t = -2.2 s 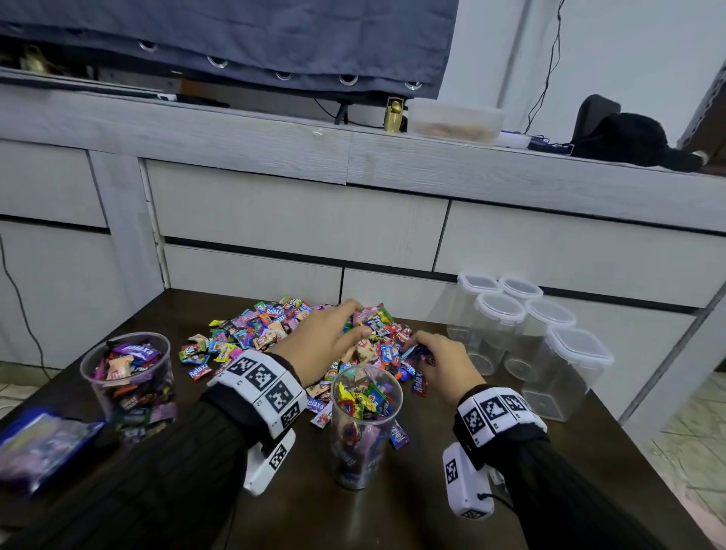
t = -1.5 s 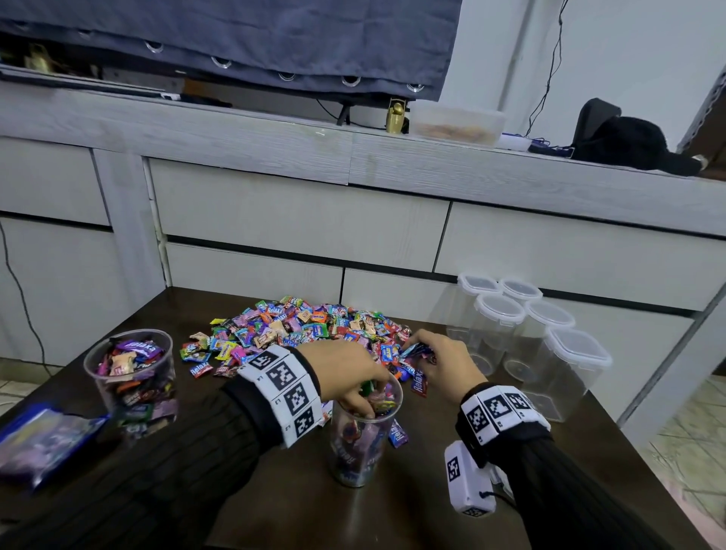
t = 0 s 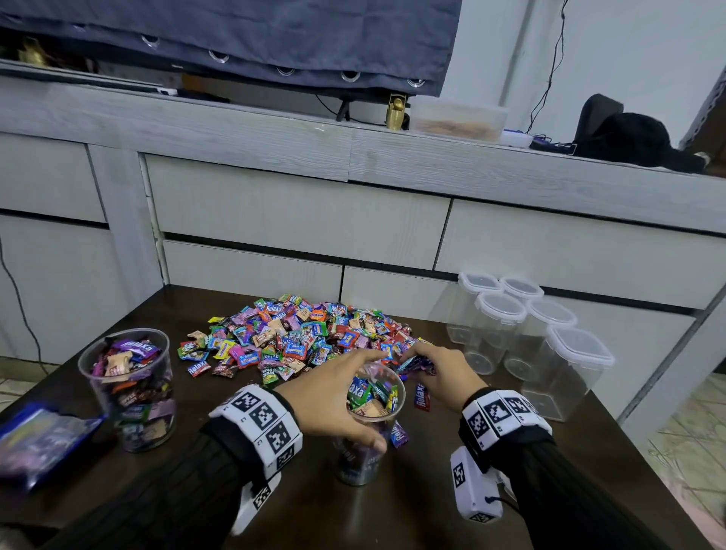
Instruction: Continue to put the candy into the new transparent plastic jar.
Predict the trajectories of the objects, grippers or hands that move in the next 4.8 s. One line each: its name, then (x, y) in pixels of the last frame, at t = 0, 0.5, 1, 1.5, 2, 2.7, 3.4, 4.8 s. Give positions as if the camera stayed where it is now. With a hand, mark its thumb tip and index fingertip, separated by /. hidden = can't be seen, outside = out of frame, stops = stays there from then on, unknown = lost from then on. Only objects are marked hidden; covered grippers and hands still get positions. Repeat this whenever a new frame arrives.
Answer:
round clear plastic jar of candy: (365, 431) (364, 425) (361, 427) (360, 429) (361, 428) (363, 424) (363, 427) (166, 434)
handful of wrapped candies: (416, 364) (413, 345) (365, 362) (371, 368) (367, 385) (362, 387) hidden hidden
left hand: (383, 443)/(387, 353) (378, 440)/(372, 341) (381, 434)/(368, 337) (381, 433)/(372, 334) (379, 434)/(370, 334) (379, 432)/(372, 339) (379, 426)/(373, 340) (186, 430)/(217, 381)
right hand: (410, 372)/(401, 360) (405, 351)/(396, 340) (360, 367)/(345, 352) (368, 381)/(359, 358) (348, 394)/(346, 381) (365, 399)/(354, 362) (358, 396)/(359, 388) (395, 415)/(396, 408)

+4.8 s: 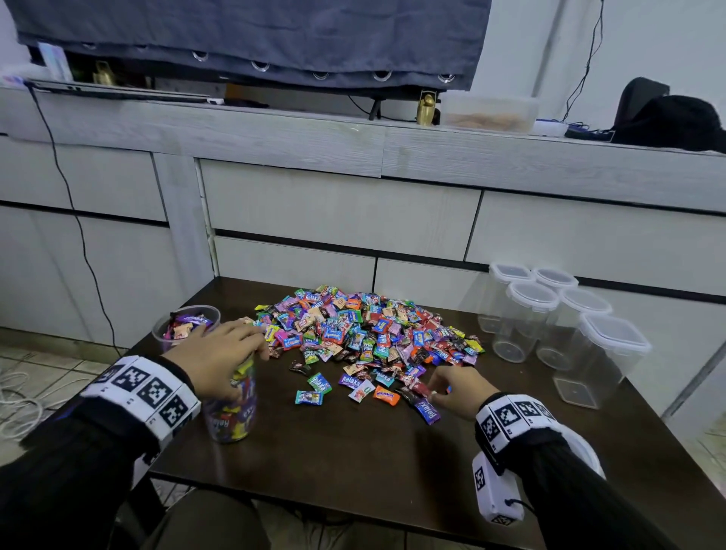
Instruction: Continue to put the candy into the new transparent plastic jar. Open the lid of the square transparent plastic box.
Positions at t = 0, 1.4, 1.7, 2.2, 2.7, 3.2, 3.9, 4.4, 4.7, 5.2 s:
round clear plastic jar of candy: (230, 397) (221, 382) stops
square clear plastic box: hidden (567, 369) (506, 375) (430, 419) (403, 420) (401, 417) (402, 431) (395, 416) (393, 416) (400, 423)
square clip-on plastic lid: hidden (576, 332) (514, 336) (434, 375) (410, 380) (407, 378) (409, 389) (401, 374) (400, 373) (409, 381)
left hand: (245, 395)/(269, 356) (389, 452)/(388, 408) (389, 453)/(389, 410) (419, 444)/(420, 358) (401, 440)/(414, 388) (404, 436)/(408, 379) (403, 437)/(416, 380) (404, 424)/(410, 371) (400, 423)/(410, 373) (391, 436)/(396, 365)
right hand: (427, 393)/(428, 388) (558, 353)/(595, 333) (505, 366)/(526, 331) (441, 419)/(437, 363) (391, 330)/(407, 360) (389, 342)/(414, 357) (405, 338)/(410, 372) (402, 334)/(437, 362) (404, 344)/(433, 387) (401, 348)/(436, 369)

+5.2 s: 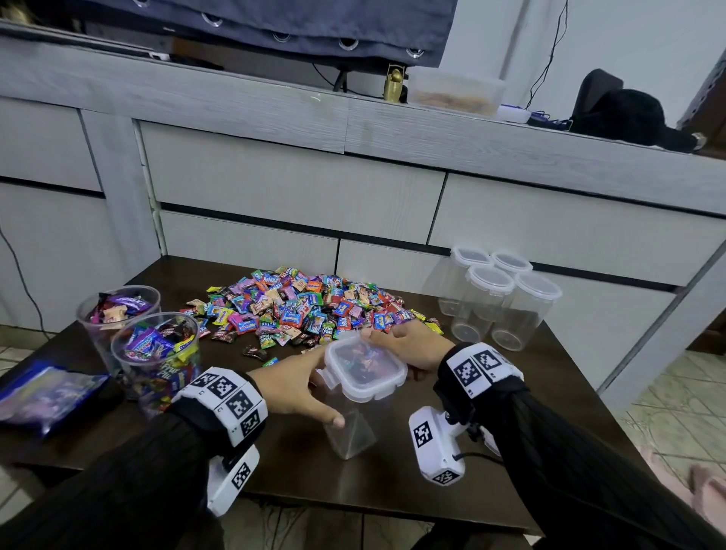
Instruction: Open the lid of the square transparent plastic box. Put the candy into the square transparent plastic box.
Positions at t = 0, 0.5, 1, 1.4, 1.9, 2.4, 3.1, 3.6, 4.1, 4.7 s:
square clip-on plastic lid: (365, 365) (359, 363) (363, 363) (363, 361) (388, 319) (574, 431) (590, 450) stops
left hand: (346, 421)/(354, 349) (356, 422)/(370, 377) (360, 420)/(371, 374) (361, 419)/(370, 371) (358, 422)/(355, 358) (363, 427)/(357, 364) (304, 357)/(259, 333) (350, 369)/(313, 325) (347, 354)/(342, 315) (344, 334)/(331, 320)
right hand: (359, 331)/(393, 353) (361, 332)/(383, 369) (365, 332)/(391, 379) (365, 332)/(391, 328) (369, 333)/(382, 293) (554, 431)/(592, 411) (415, 385)/(449, 338) (363, 374)/(388, 318) (348, 357)/(348, 313) (369, 320)/(371, 308)

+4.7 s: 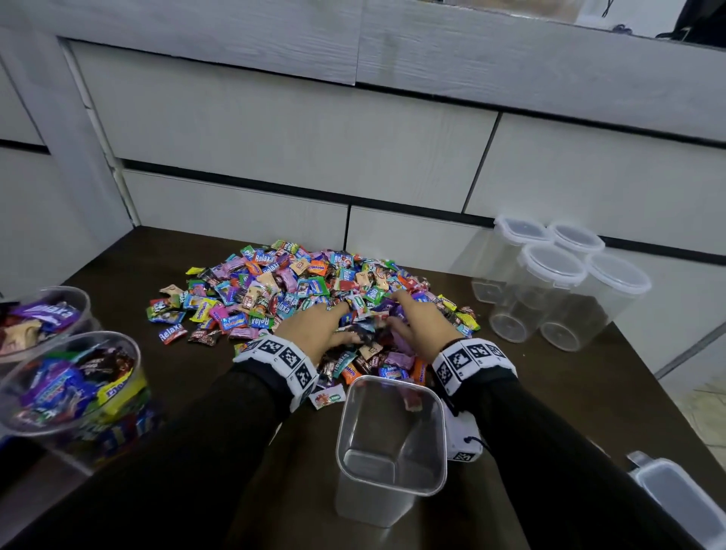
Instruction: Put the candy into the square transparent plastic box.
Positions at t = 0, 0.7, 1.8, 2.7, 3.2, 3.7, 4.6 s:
handful of wrapped candies: (349, 319) (353, 269) (458, 357) (442, 366) (443, 393) (424, 407) (387, 519)
handful of wrapped candies: (392, 315) (443, 311) (473, 351) (461, 346) (462, 342) (458, 339) (480, 299)
left hand: (356, 334)/(339, 313) (376, 266)/(364, 260) (492, 358)/(487, 357) (461, 367)/(467, 334) (446, 397)/(460, 376) (446, 411)/(445, 395) (426, 497)/(428, 340)
right hand: (389, 316)/(390, 299) (428, 311)/(425, 298) (436, 356)/(429, 332) (443, 365)/(432, 336) (440, 350)/(438, 329) (443, 339)/(440, 328) (458, 296)/(460, 294)

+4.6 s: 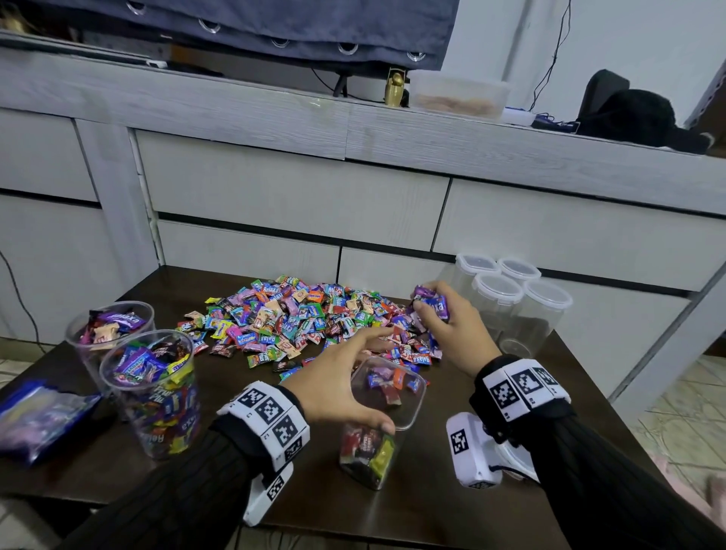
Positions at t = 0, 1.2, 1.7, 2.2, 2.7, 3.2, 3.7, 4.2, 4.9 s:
square clear plastic box: (378, 425) (368, 414) stops
handful of wrapped candies: (430, 302) (372, 364) hidden hidden hidden hidden hidden hidden hidden
handful of wrapped candies: hidden hidden hidden hidden hidden hidden (329, 345) (328, 330) (371, 308)
handful of wrapped candies: hidden hidden hidden hidden hidden hidden (372, 345) (404, 333) (420, 318)
left hand: (395, 432)/(396, 331) (388, 415)/(374, 346) (390, 417)/(373, 354) (317, 347)/(268, 329) (334, 351)/(283, 320) (345, 375)/(338, 335) (337, 349)/(333, 339) (340, 329)/(328, 315) (392, 311)/(381, 310)
right hand: (416, 301)/(417, 299) (356, 374)/(355, 360) (355, 371)/(362, 362) (389, 391)/(432, 343) (374, 357)/(389, 322) (363, 361)/(361, 337) (377, 358)/(367, 344) (400, 339)/(391, 332) (407, 324)/(404, 313)

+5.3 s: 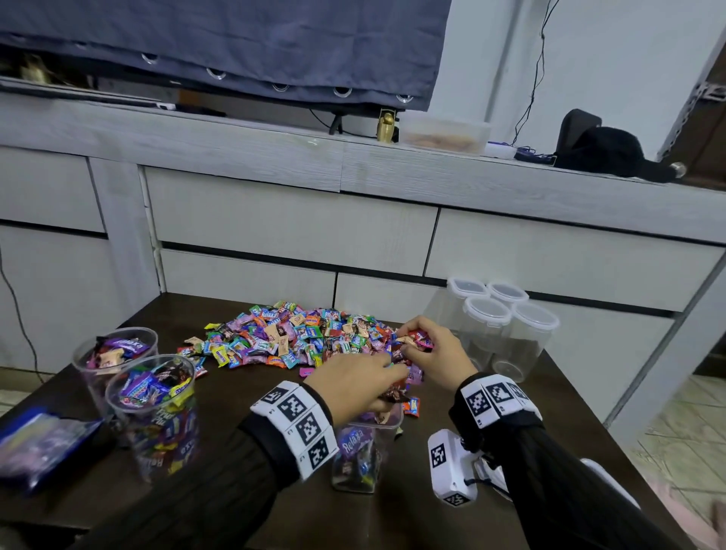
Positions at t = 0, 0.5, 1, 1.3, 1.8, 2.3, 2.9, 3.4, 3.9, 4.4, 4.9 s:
square clear plastic box: (362, 442) (362, 442) (362, 442) (365, 438) (362, 426) (361, 427) (361, 426) (361, 418) (367, 429) stops
handful of wrapped candies: (394, 380) (388, 389) (380, 400) hidden hidden hidden hidden hidden hidden hidden hidden
handful of wrapped candies: (415, 341) (418, 343) (414, 342) (417, 340) (388, 349) (369, 377) (369, 386) hidden hidden hidden hidden
left hand: (393, 398)/(399, 368) (402, 399)/(395, 387) (390, 410)/(399, 395) (407, 420)/(399, 371) (385, 432)/(360, 346) (386, 427)/(365, 363) (386, 427)/(365, 372) (349, 390)/(351, 351) (333, 405)/(302, 373) (354, 406)/(348, 349) (337, 379)/(341, 361)
right hand: (404, 347)/(399, 338) (407, 348)/(402, 337) (403, 347)/(399, 338) (405, 346)/(401, 337) (373, 353)/(372, 343) (357, 379)/(353, 375) (344, 401)/(344, 387) (411, 340)/(413, 330) (378, 403)/(399, 368) (343, 395)/(356, 349) (385, 379)/(368, 361)

